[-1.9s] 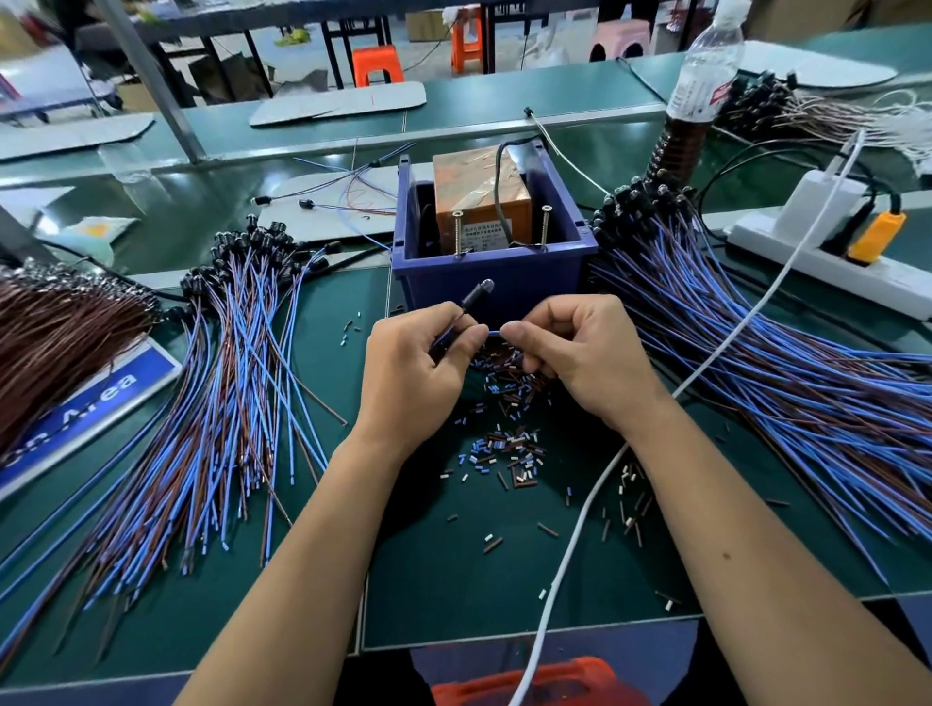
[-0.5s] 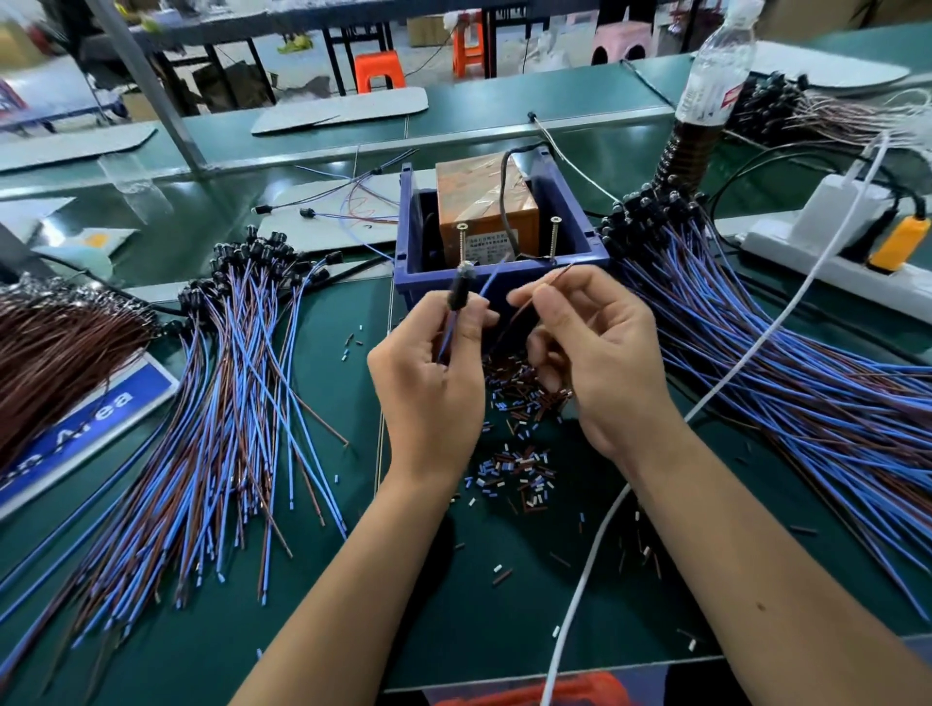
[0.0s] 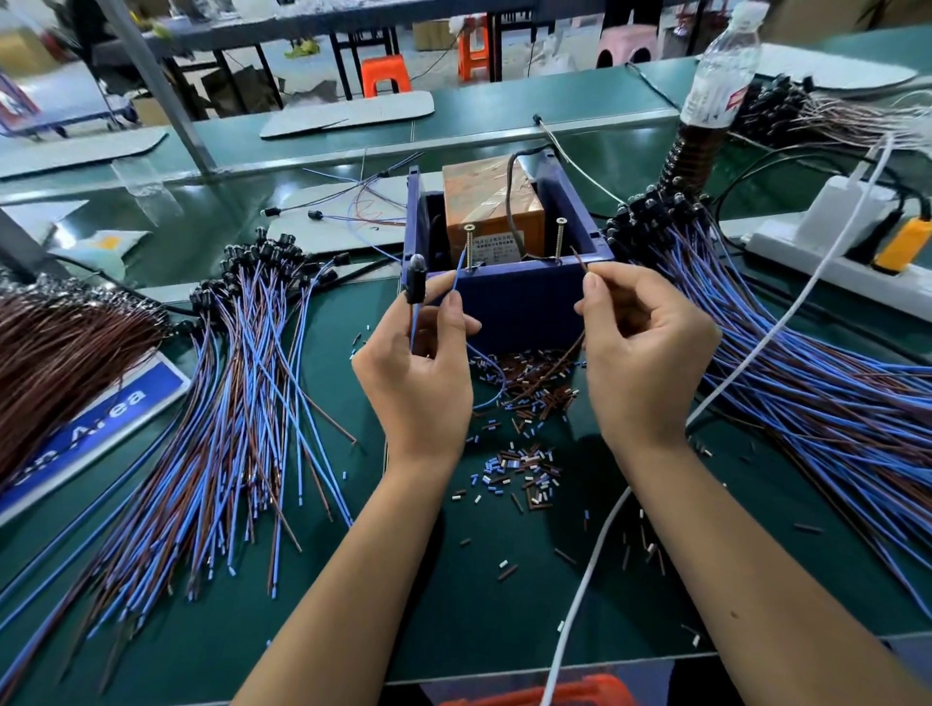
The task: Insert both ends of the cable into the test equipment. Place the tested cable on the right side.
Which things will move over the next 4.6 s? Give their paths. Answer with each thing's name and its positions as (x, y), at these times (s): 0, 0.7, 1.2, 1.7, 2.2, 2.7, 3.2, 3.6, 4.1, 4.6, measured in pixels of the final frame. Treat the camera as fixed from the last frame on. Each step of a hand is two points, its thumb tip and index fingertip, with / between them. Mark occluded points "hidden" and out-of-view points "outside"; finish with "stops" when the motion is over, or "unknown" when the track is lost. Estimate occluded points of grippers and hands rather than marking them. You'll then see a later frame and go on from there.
blue and brown cable with small bulb: (492, 381) (494, 384) (492, 386) (583, 418) outside (874, 293) (762, 311) hidden hidden hidden
left hand: (445, 294)/(451, 280) (438, 300)/(449, 289) (434, 299)/(445, 287) (561, 298)/(578, 302) unknown
right hand: (600, 274)/(587, 269) (595, 274)/(580, 269) (596, 275)/(582, 271) (667, 275)/(652, 270) outside outside (813, 344)/(825, 347) (510, 368)/(501, 367) (318, 395)/(360, 382) (363, 332)/(353, 359)

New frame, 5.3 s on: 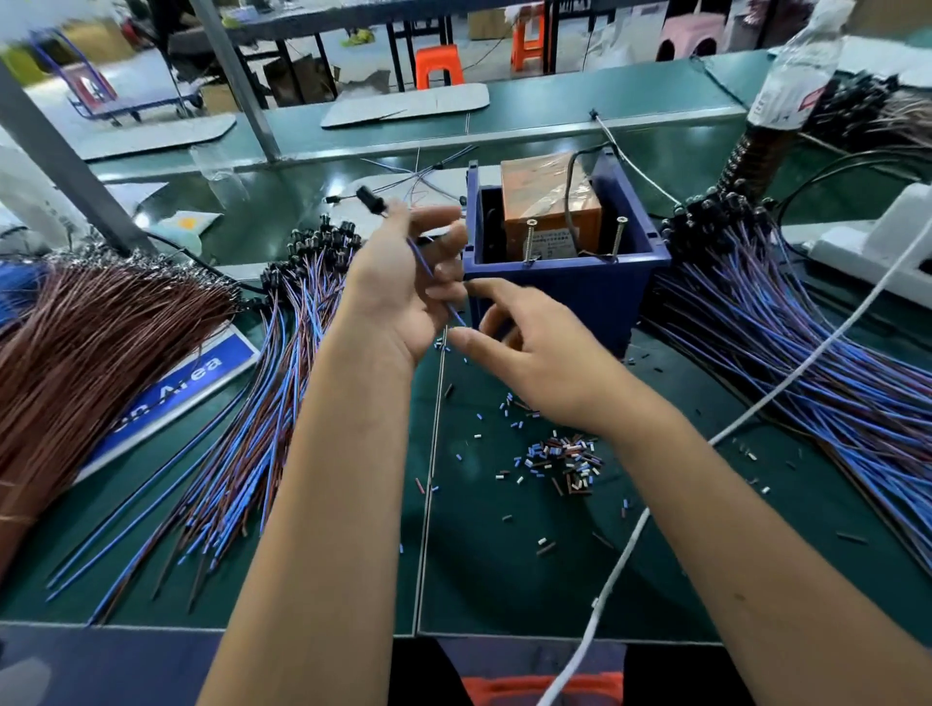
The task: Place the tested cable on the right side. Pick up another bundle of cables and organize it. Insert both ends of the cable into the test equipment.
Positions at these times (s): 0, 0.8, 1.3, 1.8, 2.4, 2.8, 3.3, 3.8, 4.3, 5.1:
blue and brown cable with small bulb: (440, 288) (438, 295) (382, 245) (576, 297) (549, 365) (539, 351) (535, 343) (530, 340) (532, 341) (534, 332)
left hand: (395, 204)/(448, 222) (420, 208)/(479, 201) unknown
right hand: (453, 330)/(459, 293) (422, 318)/(409, 307) (490, 304)/(494, 320) (571, 326)/(568, 322) (560, 336)/(549, 346) (578, 324)/(575, 333) (590, 320)/(586, 319) (587, 332)/(581, 328) (577, 326)/(572, 351) (564, 339)/(563, 318)

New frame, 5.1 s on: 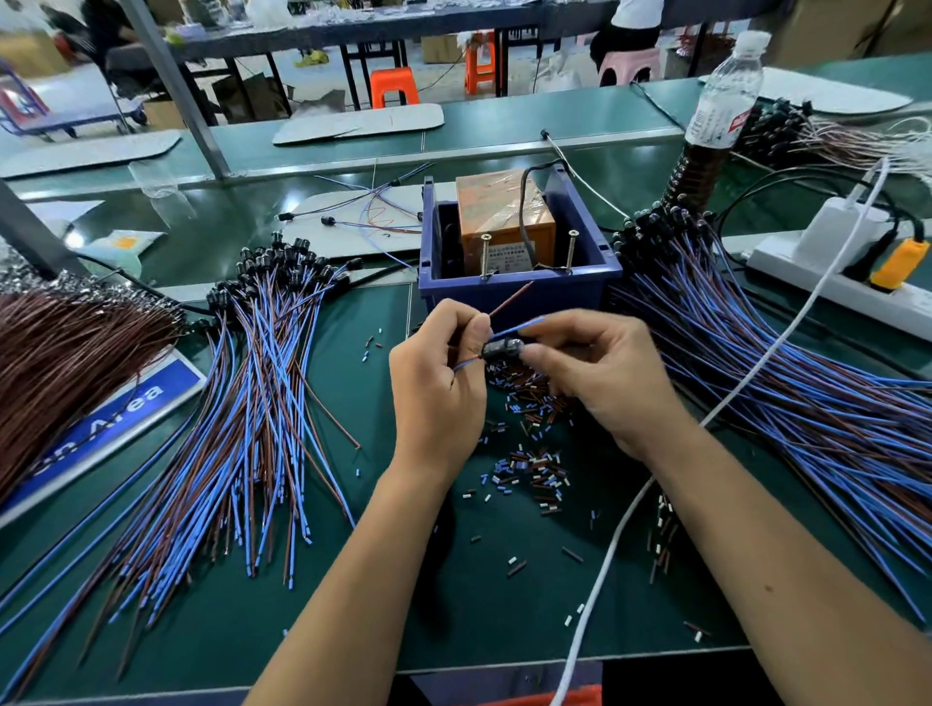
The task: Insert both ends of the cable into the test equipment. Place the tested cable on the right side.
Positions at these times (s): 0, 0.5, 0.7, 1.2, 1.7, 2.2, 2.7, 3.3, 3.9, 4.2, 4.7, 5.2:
blue and brown cable with small bulb: (495, 346) (503, 347) (521, 395) (528, 399) (527, 395) (674, 414) (743, 358) (810, 303) (767, 341) hidden hidden hidden
left hand: (475, 318)/(478, 345) (461, 305)/(474, 310) (450, 308)/(446, 270) (450, 315)/(466, 279) (440, 312)/(454, 276) (639, 233)/(674, 222) unknown
right hand: (524, 352)/(523, 331) (568, 294)/(563, 305) (590, 290)/(588, 298) (599, 290)/(586, 294) (600, 289)/(588, 293) (775, 289)/(760, 299) outside (849, 326)/(845, 322) (809, 368)/(824, 366) (668, 339)/(663, 340) (305, 418)/(309, 413) (295, 342)/(306, 373)

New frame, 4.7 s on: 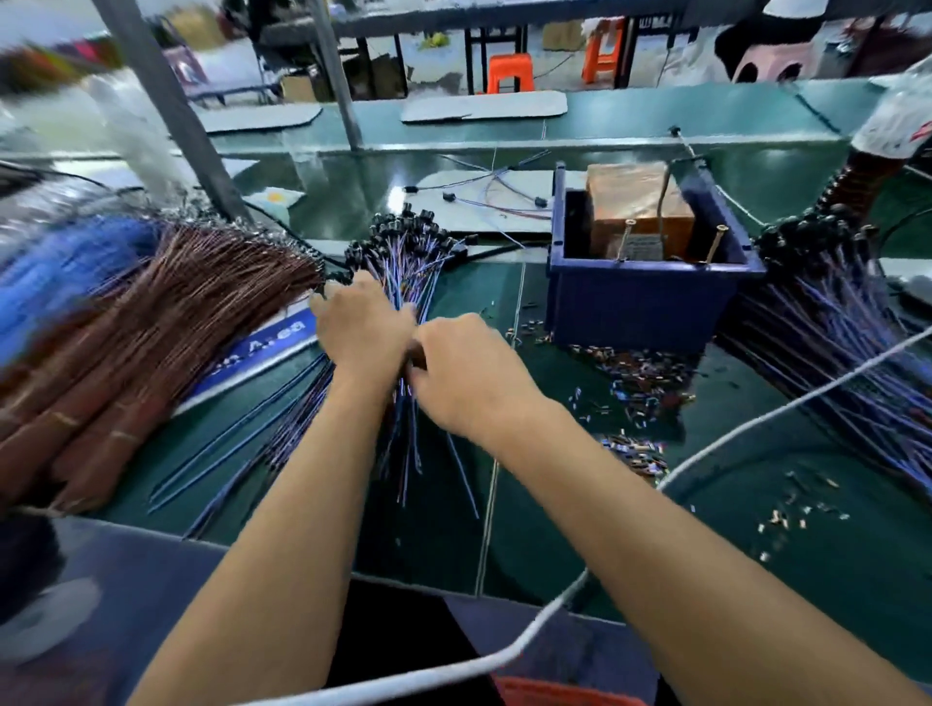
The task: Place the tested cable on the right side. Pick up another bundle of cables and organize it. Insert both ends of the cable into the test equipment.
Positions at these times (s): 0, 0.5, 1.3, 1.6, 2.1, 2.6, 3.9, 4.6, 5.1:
blue and brown cable with small bulb: hidden (422, 339) (452, 278) (490, 251) (661, 315) (626, 323) (599, 296) (621, 379) (621, 377)
blue and brown cable with small bulb: hidden hidden (505, 419) (494, 383) stops
left hand: (403, 306)/(365, 304) (413, 272)/(412, 269) (360, 126)/(395, 141) (313, 97)/(352, 97) (657, 317)/(651, 323) (626, 322)/(616, 340) (584, 280)/(594, 295) (590, 279)/(603, 274) (590, 279)/(603, 274)
right hand: (427, 367)/(429, 363) (429, 298)/(431, 328) (486, 266)/(494, 308) (561, 298)/(547, 318) (661, 324)/(665, 339) (656, 326)/(659, 342) (686, 285)/(680, 297) (724, 274)/(709, 289) (723, 275)/(708, 289)

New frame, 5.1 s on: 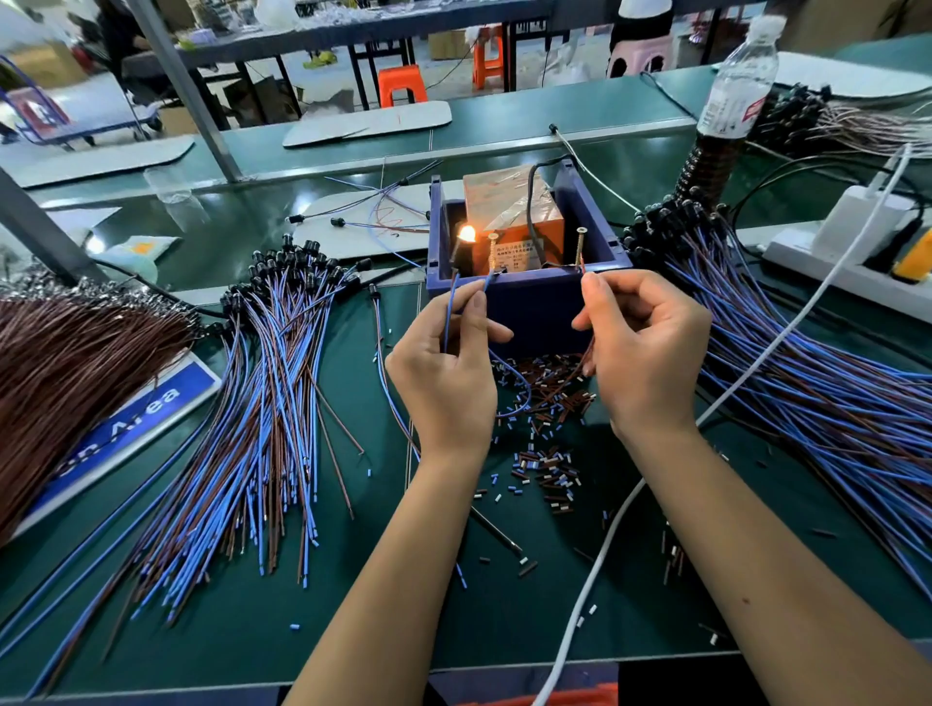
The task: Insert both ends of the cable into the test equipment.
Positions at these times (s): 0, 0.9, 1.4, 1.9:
blue and brown cable with small bulb: (520, 393) outside (898, 305) (792, 331)
left hand: (471, 298)/(482, 290) (920, 329)/outside (837, 230)/(877, 213) (776, 255)/(713, 295)
right hand: (596, 274)/(586, 291) outside outside (807, 360)/(839, 371)

